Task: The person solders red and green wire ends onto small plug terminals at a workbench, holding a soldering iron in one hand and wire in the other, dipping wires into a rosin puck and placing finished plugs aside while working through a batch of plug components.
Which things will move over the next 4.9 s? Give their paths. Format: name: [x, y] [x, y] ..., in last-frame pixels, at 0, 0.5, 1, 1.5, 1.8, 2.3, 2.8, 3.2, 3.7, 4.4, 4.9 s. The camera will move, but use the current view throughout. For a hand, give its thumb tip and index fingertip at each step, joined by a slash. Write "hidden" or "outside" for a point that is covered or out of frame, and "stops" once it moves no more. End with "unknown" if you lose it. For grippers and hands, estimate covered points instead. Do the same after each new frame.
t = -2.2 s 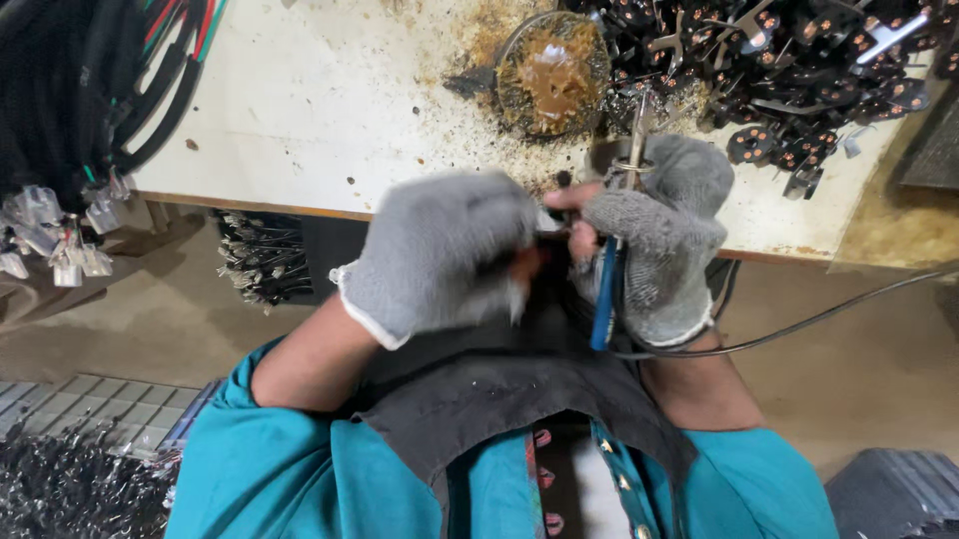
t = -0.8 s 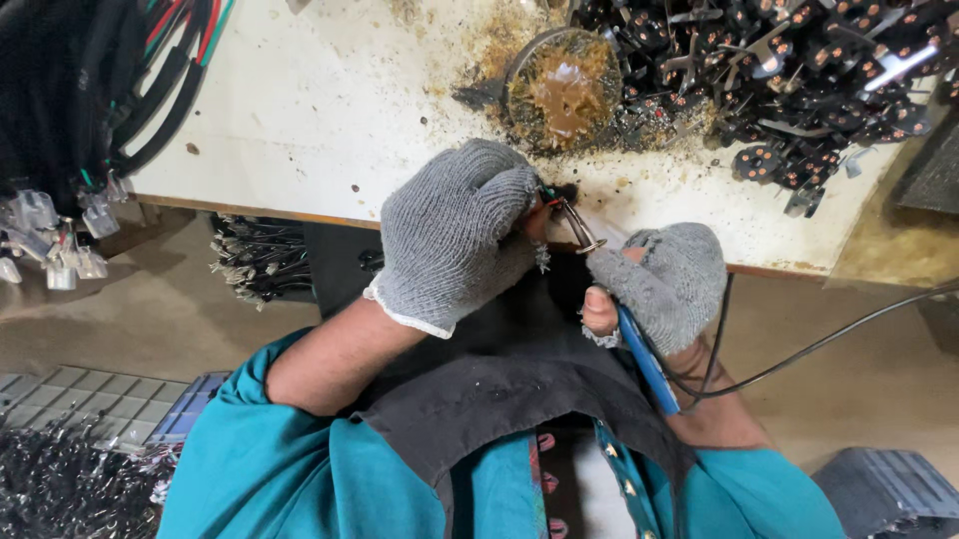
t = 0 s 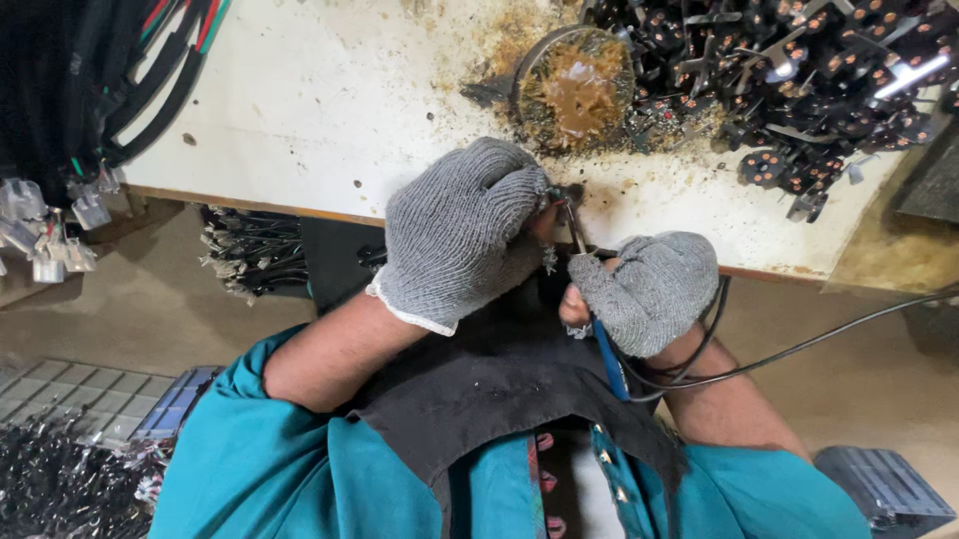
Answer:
blue-handled soldering iron: [595, 302] [607, 302] [597, 301] [592, 304] [676, 299] [849, 234] [767, 243] [674, 260] [653, 204] [629, 250] [618, 230]
black cable with red and green wires: [545, 201] [547, 197] [548, 201] [549, 199] [551, 196] [550, 195] [551, 195] [553, 197] [548, 183] [428, 262] hidden
small black plug terminal: [563, 195] [565, 193] [564, 195] [565, 195] [565, 195] [564, 195] [567, 193] [568, 193] [561, 180] [519, 220] hidden
small black plug terminal: hidden hidden hidden hidden [757, 164] [742, 164] [678, 184] [579, 223] [598, 168] [590, 179] [581, 182]
left hand: [550, 224]/[538, 196] [547, 219]/[533, 200] [551, 218]/[540, 193] [545, 230]/[536, 198] [546, 213]/[535, 195] [545, 211]/[533, 194] [541, 217]/[531, 197] [541, 222]/[532, 194] [531, 207]/[522, 191] [419, 269]/[420, 248] unknown
right hand: [570, 270]/[583, 303] [580, 262]/[599, 288] [578, 269]/[594, 296] [577, 280]/[595, 311] [684, 268]/[668, 266] [755, 173]/[818, 194] [664, 216]/[738, 215] [602, 238]/[608, 224] [606, 182]/[614, 172] [573, 229]/[592, 210] [584, 204]/[588, 211]

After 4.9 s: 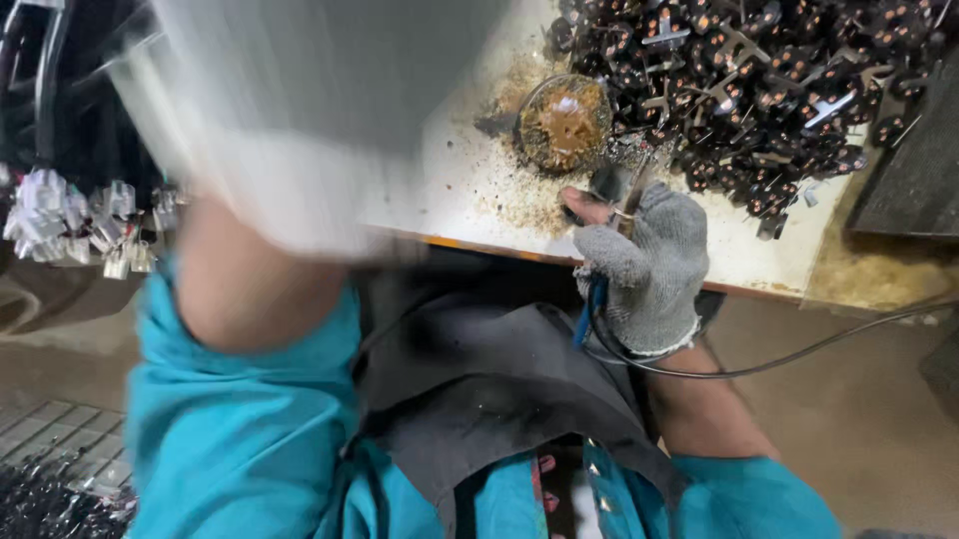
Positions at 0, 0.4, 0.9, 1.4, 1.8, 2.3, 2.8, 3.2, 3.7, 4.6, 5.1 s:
blue-handled soldering iron: [611, 252] [635, 255] [632, 252] [708, 308] [668, 304] [678, 328] [681, 300] [690, 280] [636, 253] [628, 330] [599, 330]
small black plug terminal: [577, 210] [565, 225] stops
black cable with red and green wires: hidden hidden [151, 91] [521, 297] [536, 301] [528, 292] [531, 294] [487, 226] [487, 159] [539, 244] [542, 246]
right hand: [581, 229]/[584, 235] [581, 235]/[593, 230] [562, 228]/[583, 233] [594, 290]/[601, 278] [568, 303]/[573, 290] [581, 321]/[587, 305] [573, 290]/[579, 271] [595, 252]/[611, 251] [562, 243]/[577, 234] [584, 323]/[601, 311] [589, 305]/[596, 326]

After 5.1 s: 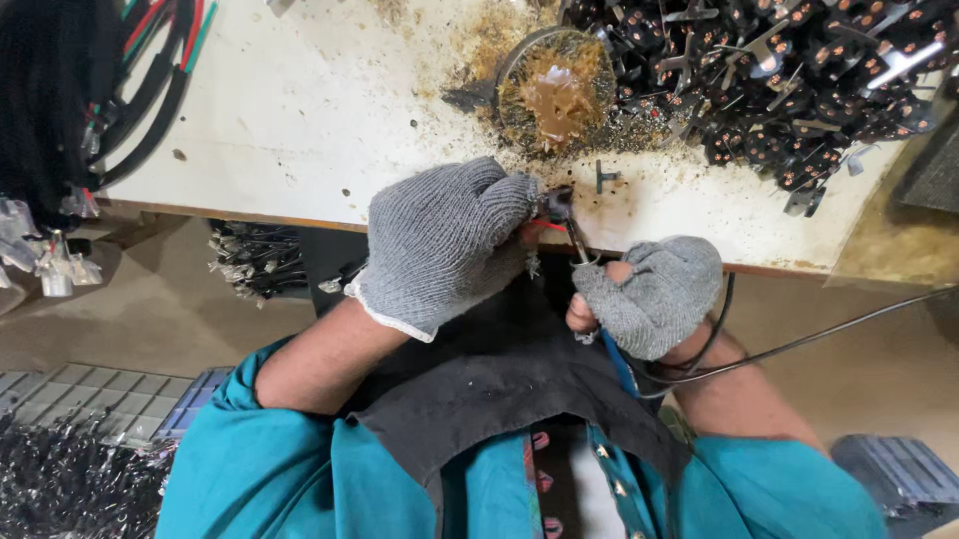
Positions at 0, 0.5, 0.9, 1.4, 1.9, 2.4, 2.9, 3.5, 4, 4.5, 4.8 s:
blue-handled soldering iron: [599, 304] [597, 300] [624, 308] [606, 305] [607, 306] [678, 244] [672, 227] [661, 252] [656, 245] [651, 277] [713, 251]
small black plug terminal: [557, 202] [557, 202] [557, 202] [557, 202] [557, 202] [559, 200] [552, 201] [556, 198] [551, 205] [537, 196] [452, 48]
black cable with red and green wires: [535, 223] [539, 220] [539, 218] [538, 220] [540, 218] [540, 218] [532, 225] [536, 239] [530, 251] [516, 251] [433, 140]
left hand: [531, 236]/[524, 205] [539, 232]/[525, 203] [534, 234]/[519, 203] [536, 233]/[526, 200] [537, 231]/[522, 203] [543, 223]/[529, 199] [537, 265]/[535, 210] [534, 255]/[527, 240] [519, 274]/[524, 243] [527, 275]/[513, 254] [497, 141]/[463, 141]
right hand: [589, 278]/[596, 298] [577, 276]/[588, 313] [591, 282]/[604, 291] [581, 295]/[589, 299] [579, 288]/[587, 302] [618, 229]/[661, 208] [584, 235]/[647, 220] [562, 254]/[596, 233] [569, 248]/[647, 226] [563, 278]/[570, 261] [613, 220]/[632, 225]

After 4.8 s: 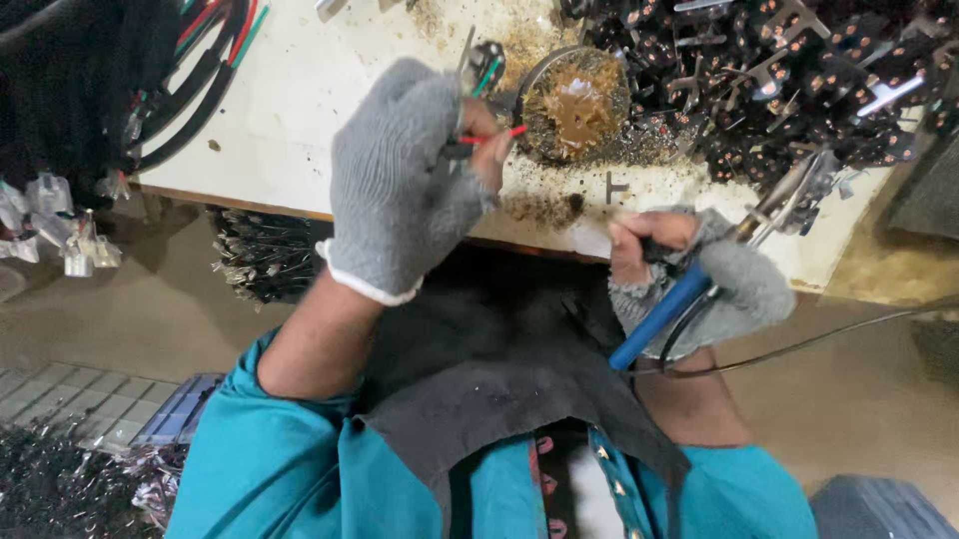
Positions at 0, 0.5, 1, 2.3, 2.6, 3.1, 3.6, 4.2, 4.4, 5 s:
blue-handled soldering iron: [713, 266] [706, 267] [696, 285] [633, 245] [623, 313] [596, 309] [598, 313] [603, 313] [605, 314] [657, 309]
small black plug terminal: [484, 63] [503, 32] [595, 253] [560, 209] [564, 208] stops
black cable with red and green wires: [458, 147] [474, 121] [530, 284] [546, 217] stops
left hand: [517, 151]/[486, 148] [515, 133]/[487, 131] [560, 319]/[544, 304] [542, 229]/[539, 208] [541, 231]/[538, 209] [545, 234]/[547, 205] [545, 243]/[550, 205] [547, 235]/[552, 201] [547, 236]/[551, 201] [540, 244]/[548, 202]
right hand: [619, 233]/[637, 239] [610, 229]/[627, 228] [584, 260]/[609, 236] [578, 252]/[589, 226] [578, 306]/[604, 278] [584, 288]/[591, 315] [578, 289]/[590, 328] [580, 309]/[585, 302] [580, 302]/[586, 304] [599, 298]/[632, 269]

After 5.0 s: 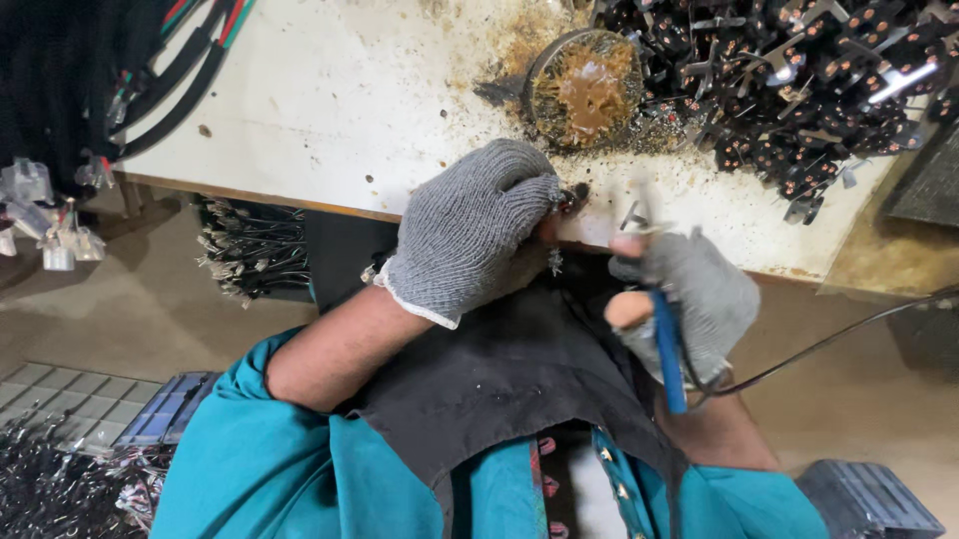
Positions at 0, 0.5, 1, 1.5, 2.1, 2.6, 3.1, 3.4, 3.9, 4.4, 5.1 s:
blue-handled soldering iron: [659, 299] [834, 238] [765, 278] [671, 209] [632, 243] [656, 232] [642, 235] [645, 226] [647, 237] [642, 233] [712, 283]
small black plug terminal: [571, 199] [569, 199] [568, 199] [566, 199] [572, 191] [509, 236] hidden hidden hidden hidden hidden
black cable with red and green wires: [556, 207] [554, 205] [553, 205] [555, 203] [557, 195] [419, 263] hidden hidden hidden hidden hidden
small black plug terminal: hidden [732, 155] [732, 155] [616, 172] [609, 176] [613, 182] [588, 191] [574, 196] stops
black cable with red and green wires: hidden hidden hidden hidden hidden hidden hidden hidden hidden [117, 38] [521, 275]
left hand: [542, 235]/[551, 192] [546, 222]/[549, 193] [546, 229]/[551, 191] [541, 219]/[544, 195] [535, 218]/[532, 197] [408, 273]/[412, 252] unknown
right hand: [602, 289]/[633, 260] [764, 181]/[813, 176] [676, 213]/[689, 211] [610, 198]/[624, 195] [597, 196]/[620, 220] [622, 198]/[628, 196] [591, 215]/[604, 211] [582, 209]/[599, 209] [565, 215]/[600, 231] [562, 214]/[603, 230] [590, 278]/[615, 230]

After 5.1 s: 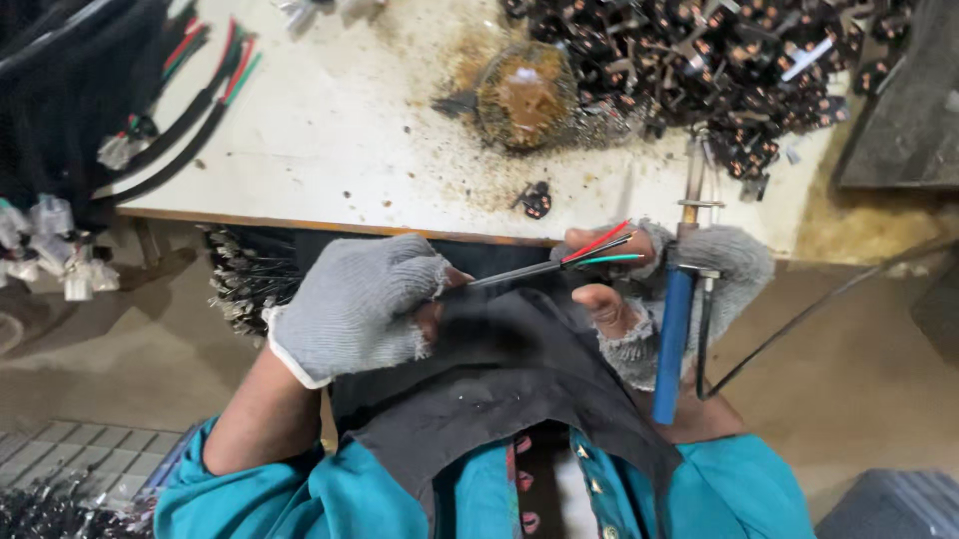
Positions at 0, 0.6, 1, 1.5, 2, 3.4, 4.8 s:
blue-handled soldering iron: [683, 269] [657, 279] [668, 281] [662, 277] [661, 269] [619, 270] [593, 301]
black cable with red and green wires: [502, 279] [513, 286] [515, 283] [508, 274] [499, 288] [511, 219] [525, 220]
left hand: [425, 324]/[455, 283] [533, 302]/[527, 279] [533, 298]/[517, 275] [529, 290]/[514, 272] [518, 271]/[503, 258] [524, 232]/[504, 218] [526, 244]/[515, 215]
right hand: [568, 276]/[588, 229] [552, 298]/[554, 283] [560, 287]/[561, 264] [559, 288]/[572, 266] [551, 257]/[583, 238] [574, 297]/[604, 235] [564, 279]/[579, 284]

